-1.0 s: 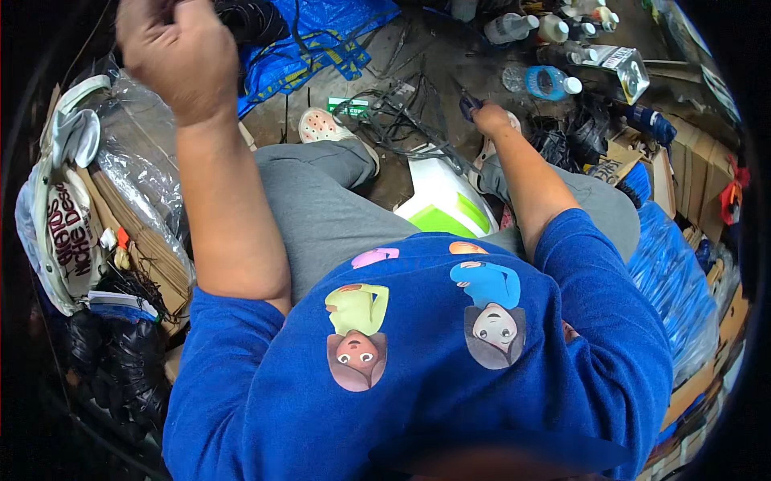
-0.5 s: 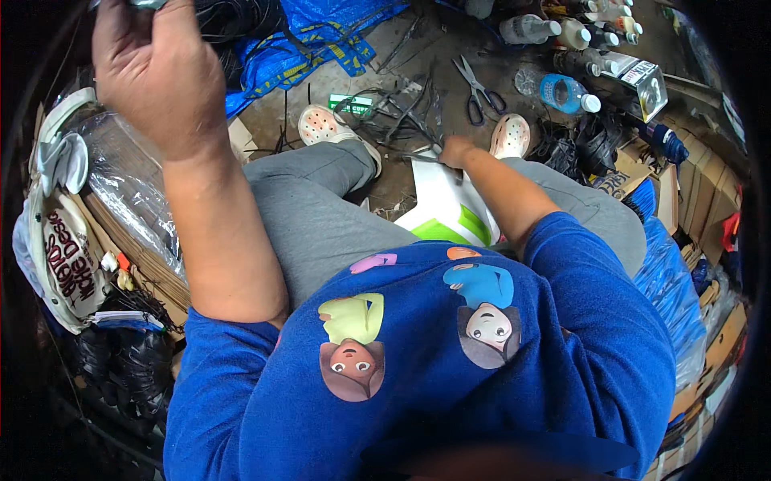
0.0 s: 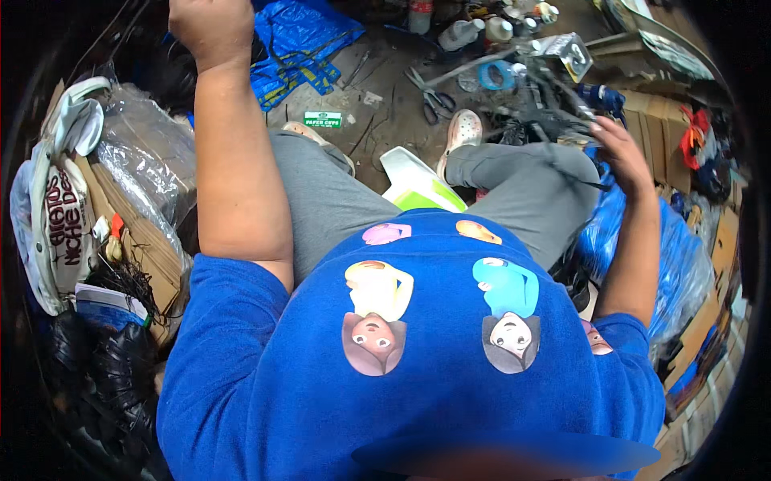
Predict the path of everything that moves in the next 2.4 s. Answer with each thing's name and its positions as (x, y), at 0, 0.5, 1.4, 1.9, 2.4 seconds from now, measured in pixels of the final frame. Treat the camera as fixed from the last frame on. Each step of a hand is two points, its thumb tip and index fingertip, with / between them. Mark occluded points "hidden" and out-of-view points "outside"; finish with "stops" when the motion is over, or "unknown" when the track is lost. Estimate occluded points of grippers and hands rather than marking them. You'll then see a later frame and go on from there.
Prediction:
tangled bunch of black cable strips: (542, 108) (572, 281) (557, 261) (557, 261) hidden
long black cable: hidden hidden (596, 28) outside (244, 107)
right hand: (595, 128)/(589, 120) (611, 304)/(617, 310) (641, 167)/(625, 172) (623, 141)/(611, 147) (497, 145)/(495, 140)

